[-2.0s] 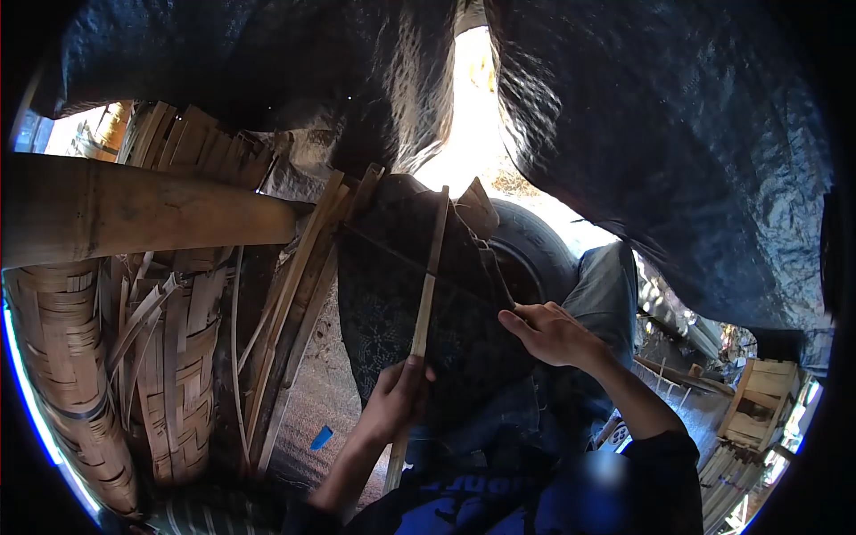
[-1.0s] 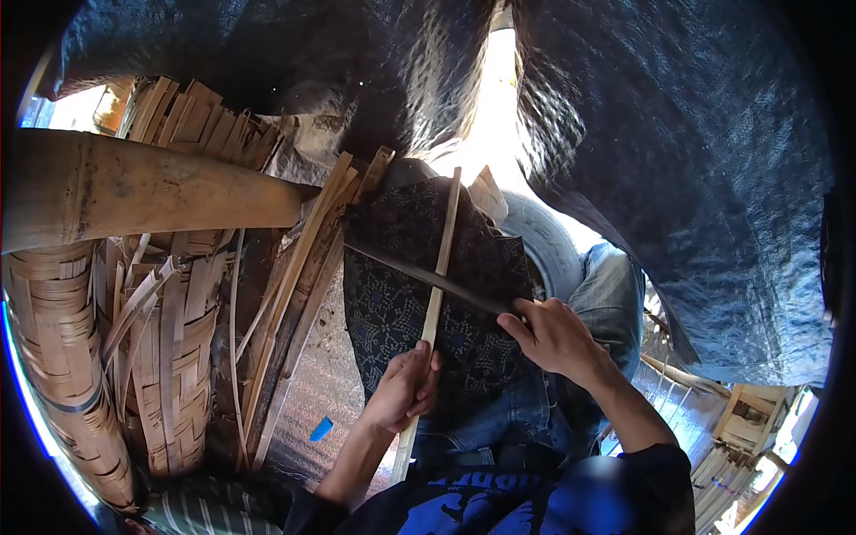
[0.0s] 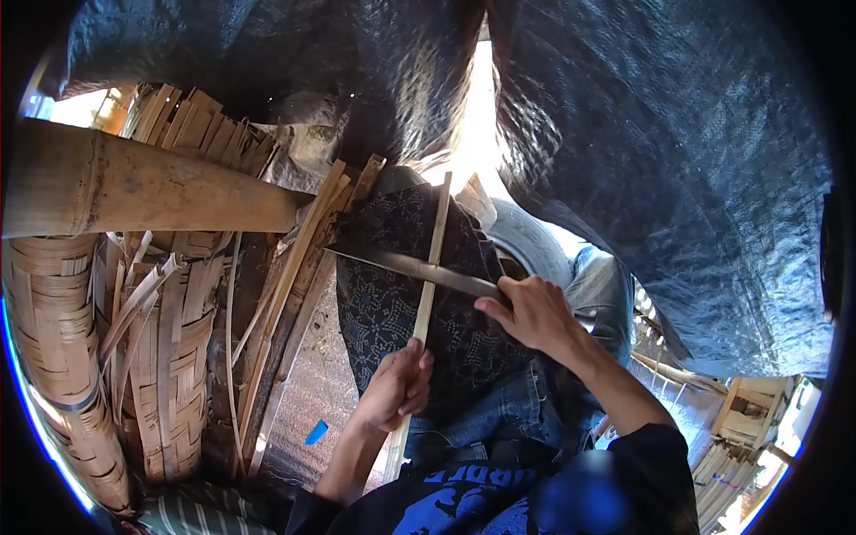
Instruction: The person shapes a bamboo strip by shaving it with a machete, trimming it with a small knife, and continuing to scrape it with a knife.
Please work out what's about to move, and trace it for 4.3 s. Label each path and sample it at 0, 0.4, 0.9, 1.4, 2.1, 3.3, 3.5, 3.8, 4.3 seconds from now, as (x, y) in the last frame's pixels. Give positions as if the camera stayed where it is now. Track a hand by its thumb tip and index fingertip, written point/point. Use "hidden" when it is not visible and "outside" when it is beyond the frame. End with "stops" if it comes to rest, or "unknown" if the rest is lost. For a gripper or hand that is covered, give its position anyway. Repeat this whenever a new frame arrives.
thin bamboo strip: (423, 317) (419, 318) (414, 320) (427, 321) (413, 322) (434, 327) (438, 337) stops
long-bladed machete: (439, 276) (443, 261) (426, 261) (440, 265) (443, 263) (473, 304) (474, 286) (475, 282) (478, 278)
right hand: (477, 303)/(513, 305) (469, 286)/(505, 293) (450, 279)/(491, 289) (476, 287)/(506, 288) (481, 296)/(516, 308) (538, 343)/(555, 335) (541, 321)/(560, 317) (538, 316)/(559, 312) (537, 334)/(559, 326)

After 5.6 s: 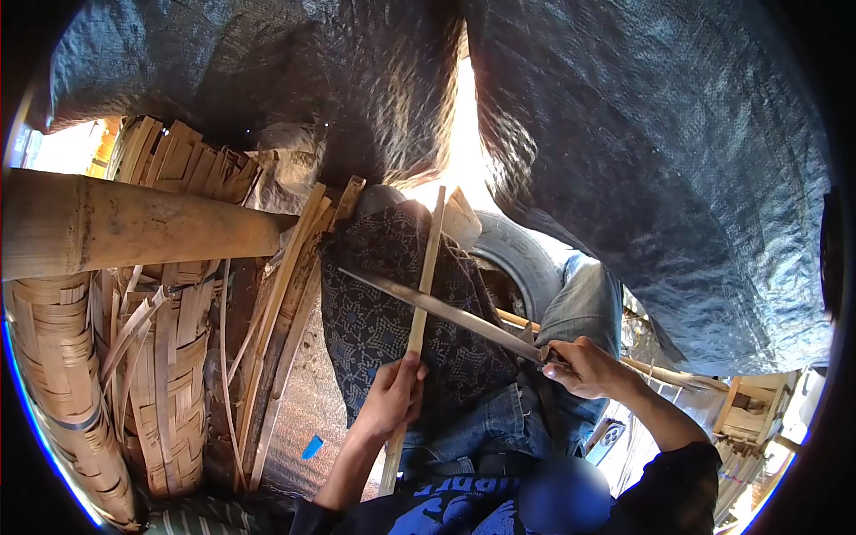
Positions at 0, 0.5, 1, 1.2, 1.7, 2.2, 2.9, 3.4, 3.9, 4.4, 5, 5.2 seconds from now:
thin bamboo strip: (416, 334) (423, 337) (427, 360) (414, 355) (414, 358) (418, 360) (418, 360) (407, 341) (405, 349) stops
long-bladed machete: (461, 317) (452, 331) (466, 291) (465, 283) (456, 320) (466, 263) (496, 245) (509, 262) (442, 315) (436, 340) (436, 314) (448, 261)
left hand: (411, 350)/(421, 379) (421, 351)/(431, 377) (422, 386)/(429, 409) (409, 392)/(412, 409) (413, 393)/(406, 408) (415, 397)/(407, 409) (414, 399)/(409, 412) (393, 373)/(398, 406) (389, 369)/(387, 393) (389, 377)/(388, 403) stops
right hand: (541, 369)/(556, 362) (531, 372)/(548, 364) (538, 348)/(549, 351) (534, 347)/(543, 346) (534, 369)/(555, 356) (535, 321)/(550, 317) (544, 290)/(561, 296) (561, 317)/(567, 330) (520, 352)/(531, 342) (515, 370)/(531, 355) (516, 352)/(525, 347) (517, 317)/(530, 326)

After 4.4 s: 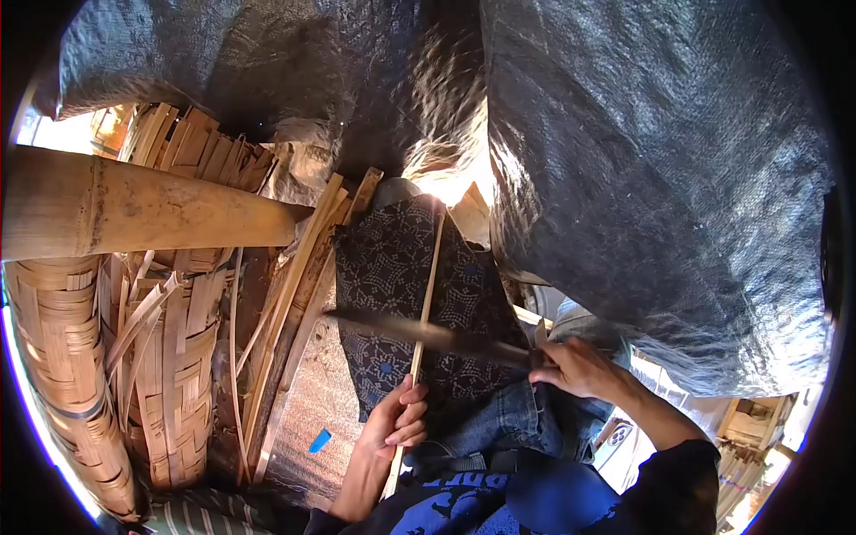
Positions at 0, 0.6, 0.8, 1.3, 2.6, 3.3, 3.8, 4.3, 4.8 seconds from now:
long-bladed machete: (452, 340) (453, 314) (467, 261) (453, 305) (444, 289) (441, 292) (513, 243) (449, 329) (438, 335)
left hand: (404, 375)/(402, 402) (400, 378)/(399, 404) (404, 380)/(400, 405) (399, 388)/(398, 414) (399, 389)/(396, 414) (395, 396)/(387, 421) (410, 397)/(418, 427) (410, 353)/(420, 384) (410, 356)/(420, 389)
right hand: (529, 373)/(544, 359) (530, 355)/(539, 351) (534, 321)/(544, 330) (526, 346)/(540, 345) (514, 327)/(526, 318) (514, 333)/(524, 323) (543, 291)/(545, 312) (533, 363)/(542, 346) (520, 366)/(531, 344)

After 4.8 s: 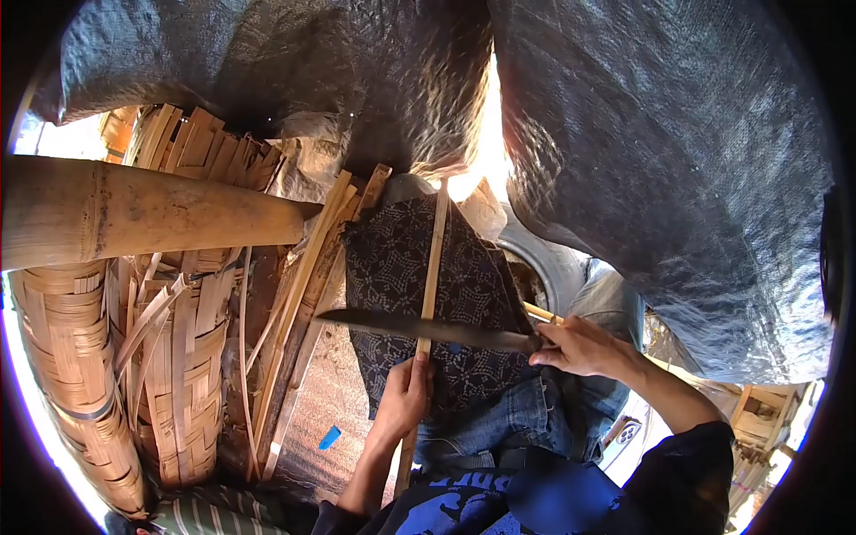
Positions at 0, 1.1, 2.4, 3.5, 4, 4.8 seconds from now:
long-bladed machete: (448, 332) (444, 295) (444, 276) (447, 282) (442, 268) (444, 305)
left hand: (420, 353)/(430, 386) (431, 320)/(442, 346) (430, 330)/(440, 357) (425, 337)/(436, 365) (426, 351)/(431, 380) (421, 363)/(431, 392)
right hand: (531, 362)/(541, 340) (524, 338)/(527, 317) (488, 315)/(518, 324) (471, 309)/(512, 316) (476, 298)/(511, 312) (485, 313)/(519, 319)

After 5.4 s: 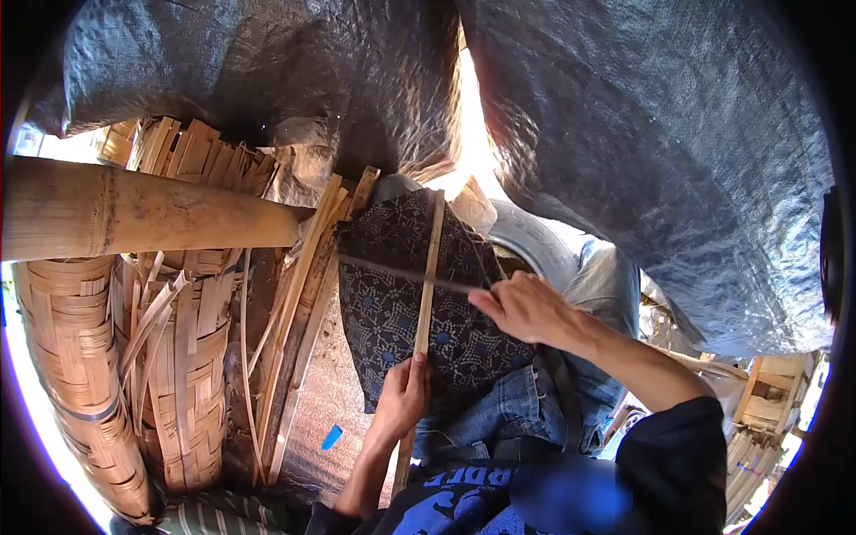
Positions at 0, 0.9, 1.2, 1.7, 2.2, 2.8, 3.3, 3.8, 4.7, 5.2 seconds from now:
thin bamboo strip: (421, 340) (428, 339) (430, 358) (422, 348) (427, 353) (426, 352) (427, 345) (430, 335) (419, 331) (419, 334)
long-bladed machete: (439, 282) (444, 324) (468, 217) (447, 278) (454, 261) (451, 283) (455, 243) (474, 238) (437, 283) (441, 229)
left hand: (419, 353)/(428, 384) (428, 364)/(423, 383) (431, 377)/(424, 393) (420, 368)/(424, 396) (421, 374)/(424, 403) (421, 379)/(425, 406) (422, 375)/(426, 401) (423, 380)/(430, 405) (407, 358)/(409, 384) (408, 360)/(407, 384)
right hand: (476, 300)/(515, 311) (483, 332)/(529, 327) (500, 242)/(532, 262) (480, 294)/(517, 298) (492, 284)/(525, 294) (486, 299)/(521, 298) (481, 267)/(517, 267) (513, 261)/(540, 274) (480, 288)/(512, 293) (478, 247)/(509, 255)

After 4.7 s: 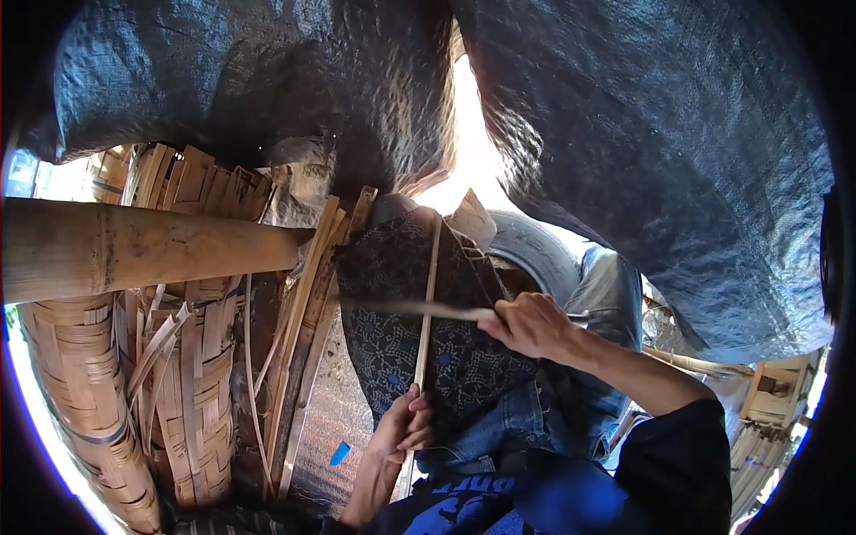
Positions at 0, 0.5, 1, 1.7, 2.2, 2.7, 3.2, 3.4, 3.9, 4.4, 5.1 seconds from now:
thin bamboo strip: (421, 358) (421, 361) (421, 363) (421, 366) (421, 369) (427, 370) (425, 344) (422, 353) (421, 344) (432, 337) (435, 336)
long-bladed machete: (439, 310) (442, 255) (435, 274) (439, 262) (439, 315) (481, 231) (445, 325) (443, 302) (439, 328) (447, 298) (445, 334)
left hand: (410, 384)/(413, 409) (411, 386)/(411, 410) (408, 391)/(409, 416) (407, 399)/(407, 422) (406, 399)/(406, 422) (418, 403)/(423, 428) (422, 358)/(431, 381) (421, 359)/(430, 382) (419, 357)/(426, 377) (433, 358)/(432, 372) (436, 353)/(434, 367)
right hand: (481, 317)/(513, 318) (480, 275)/(511, 280) (469, 299)/(503, 302) (476, 296)/(506, 299) (474, 324)/(501, 316) (515, 284)/(516, 271) (489, 349)/(511, 346) (490, 324)/(503, 318) (478, 338)/(517, 336) (490, 322)/(531, 325) (483, 348)/(528, 337)

